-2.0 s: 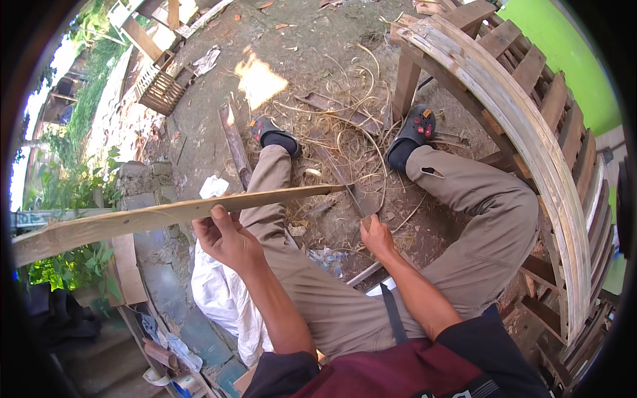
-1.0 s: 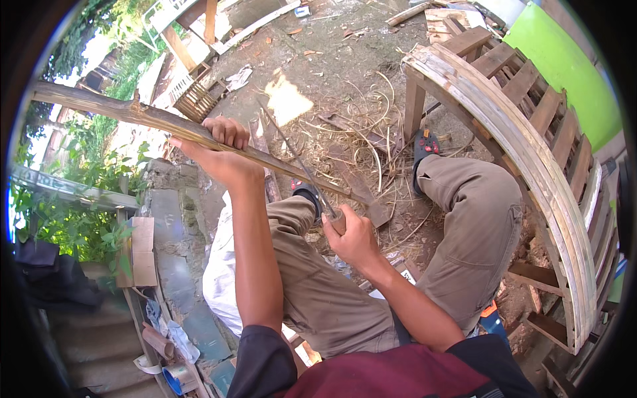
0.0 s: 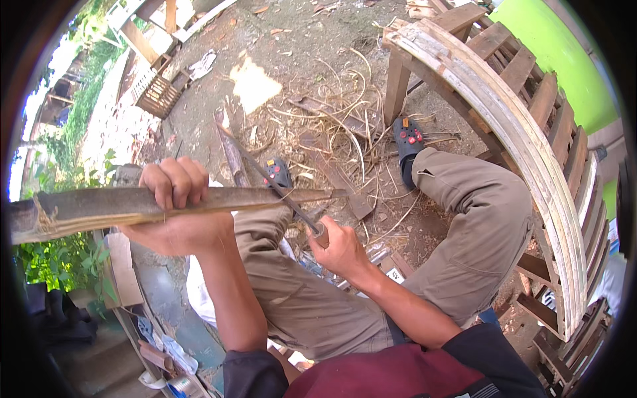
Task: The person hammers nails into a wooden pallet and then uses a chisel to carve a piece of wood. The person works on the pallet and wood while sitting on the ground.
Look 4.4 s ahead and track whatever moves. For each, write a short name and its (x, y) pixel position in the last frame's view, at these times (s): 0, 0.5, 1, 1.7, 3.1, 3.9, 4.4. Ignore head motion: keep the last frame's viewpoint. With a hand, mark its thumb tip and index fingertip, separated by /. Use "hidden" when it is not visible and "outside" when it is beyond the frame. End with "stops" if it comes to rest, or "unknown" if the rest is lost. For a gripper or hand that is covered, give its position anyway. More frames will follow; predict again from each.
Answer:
long split bamboo strip: (184, 202) (172, 197) (189, 203) (190, 214) (166, 161) (145, 140) (146, 169)
machete with wooden handle: (279, 191) (326, 190) (310, 210) (280, 196) (316, 171) (273, 142) (268, 146)
left hand: (107, 219)/(164, 199) (111, 212)/(167, 194) (104, 222)/(161, 201) (113, 229)/(166, 214) (124, 174)/(159, 149) (192, 167)/(197, 147) (189, 182)/(193, 165)
right hand: (317, 236)/(324, 225) (335, 226)/(344, 223) (332, 229)/(340, 226) (320, 234)/(327, 227) (319, 205)/(333, 211) (296, 221)/(313, 207) (307, 218)/(320, 211)

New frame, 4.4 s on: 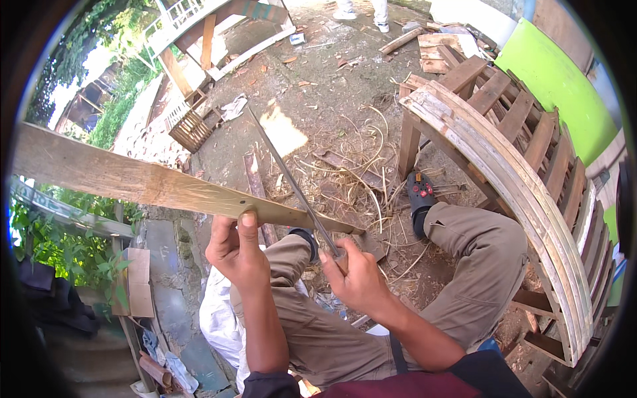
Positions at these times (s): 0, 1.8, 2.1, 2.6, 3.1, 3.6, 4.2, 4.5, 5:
long split bamboo strip: (204, 197) (191, 163) (185, 169) (185, 129) (202, 106) (203, 120) (197, 120) (211, 100) (201, 116)
machete with wooden handle: (299, 194) (297, 196) (292, 197) (308, 180) (225, 101) (349, 207) (340, 173) (233, 80) (320, 187)
left hand: (240, 214)/(242, 201) (135, 176)/(206, 162) (134, 176)/(202, 181) (184, 137)/(206, 129) (235, 148)/(231, 131) (216, 137)/(213, 124) (206, 138)/(213, 128) (234, 135)/(233, 127) (220, 140)/(221, 131)
right hand: (328, 256)/(338, 252) (310, 256)/(321, 247) (313, 256)/(324, 248) (321, 244)/(333, 237) (253, 196)/(273, 183) (356, 238)/(365, 244) (348, 214)/(352, 221) (255, 158)/(270, 177) (334, 226)/(344, 237)

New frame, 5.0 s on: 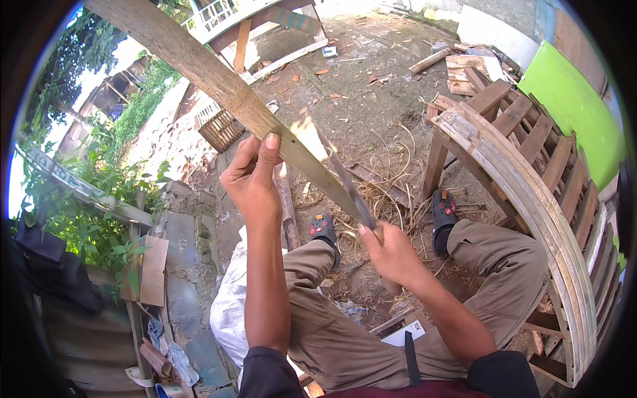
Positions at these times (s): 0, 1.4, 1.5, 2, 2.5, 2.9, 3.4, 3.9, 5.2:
long split bamboo strip: (254, 114) (255, 178) (257, 182) (262, 179) (262, 179) (254, 174) (268, 185) (263, 198) (271, 222)
machete with wooden handle: (353, 194) (336, 244) (311, 208) (319, 218) (347, 227) (349, 236) (373, 244) (356, 247) (353, 235)
left hand: (271, 139)/(270, 130) (214, 159)/(244, 161) (214, 163)/(247, 164) (216, 163)/(253, 163) (234, 168)/(262, 174) (243, 170)/(268, 178) (239, 173)/(263, 173) (225, 178)/(250, 183) (181, 235)/(254, 219)
right hand: (364, 231)/(371, 244) (334, 255)/(346, 258) (329, 257)/(341, 255) (334, 264)/(349, 259) (355, 254)/(367, 254) (357, 260)/(367, 260) (369, 260)/(378, 262) (362, 266)/(370, 266) (356, 268)/(365, 265)

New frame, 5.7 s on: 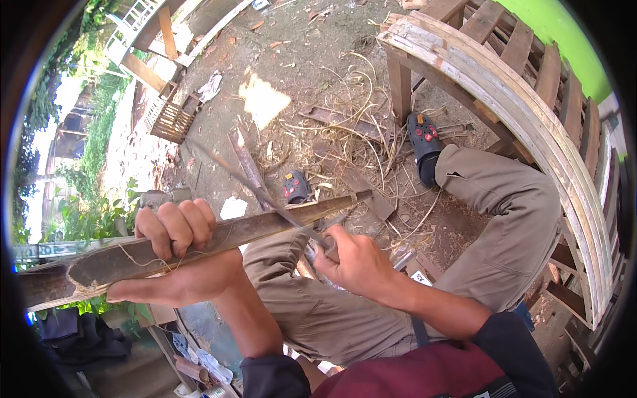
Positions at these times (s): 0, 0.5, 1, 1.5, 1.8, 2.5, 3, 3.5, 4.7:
long split bamboo strip: (189, 245) (193, 233) (199, 224) (196, 219) (205, 236) (200, 231) (210, 233) (217, 230) (216, 231)
machete with wooden handle: (274, 205) (348, 191) (369, 209) (366, 193) (249, 218) (369, 199) (293, 208) (344, 215) (357, 223)
left hand: (108, 305)/(162, 250) (102, 291)/(156, 240) (99, 271)/(148, 231) (102, 257)/(151, 236) (110, 277)/(156, 253) (108, 265)/(153, 249) (118, 261)/(165, 256) (120, 259)/(166, 259) (140, 237)/(164, 258)
right hand: (321, 247)/(333, 237) (358, 219)/(367, 221) (373, 222)/(381, 223) (373, 221)/(382, 224) (303, 252)/(315, 243) (376, 226)/(382, 231) (329, 239)/(337, 232) (364, 231)/(372, 229) (359, 235)/(367, 236)

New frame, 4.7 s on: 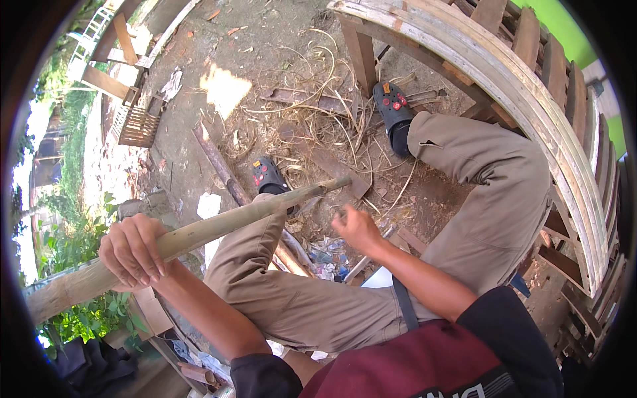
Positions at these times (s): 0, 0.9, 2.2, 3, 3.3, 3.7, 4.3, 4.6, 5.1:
long split bamboo strip: (174, 243) (165, 230) (114, 225) (149, 278) (146, 277) (146, 264) (128, 263) (129, 269) (136, 286)
machete with wooden handle: (328, 205) (343, 194) (274, 185) (198, 228) (199, 235) (197, 229) (215, 219) (208, 230) (214, 230)
left hand: (105, 265)/(132, 279) (81, 276)/(114, 245) (64, 261)/(96, 225) (87, 297)/(119, 297) (78, 292)/(106, 297) (75, 281)/(105, 278) (73, 284)/(107, 270) (75, 284)/(107, 270) (88, 301)/(118, 285)
right hand: (332, 217)/(342, 217) (345, 209)/(355, 210) (292, 224)/(303, 210) (274, 283)/(273, 256) (269, 292)/(267, 263) (265, 289)/(262, 261) (275, 275)/(273, 253) (266, 277)/(267, 253) (280, 279)/(282, 252)

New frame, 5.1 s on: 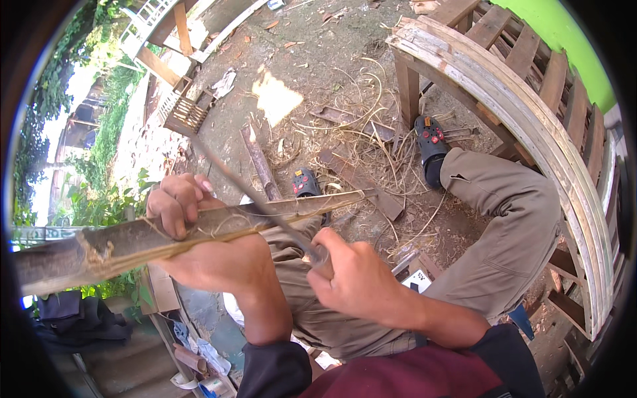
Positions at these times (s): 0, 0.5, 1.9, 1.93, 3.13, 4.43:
long split bamboo strip: (194, 231) (199, 235) (210, 242) (207, 245) (206, 240) (171, 155)
machete with wooden handle: (267, 210) (253, 213) (298, 227) (326, 222) (308, 219) (319, 152)
left hand: (135, 232)/(176, 225) (134, 235)/(174, 231) (140, 242)/(179, 244) (139, 239)/(178, 241) (140, 238)/(176, 244) (161, 143)/(194, 151)
right hand: (317, 265)/(323, 242) (311, 266)/(319, 242) (339, 264)/(339, 243) (347, 256)/(347, 237) (346, 259)/(347, 242) (359, 228)/(359, 242)

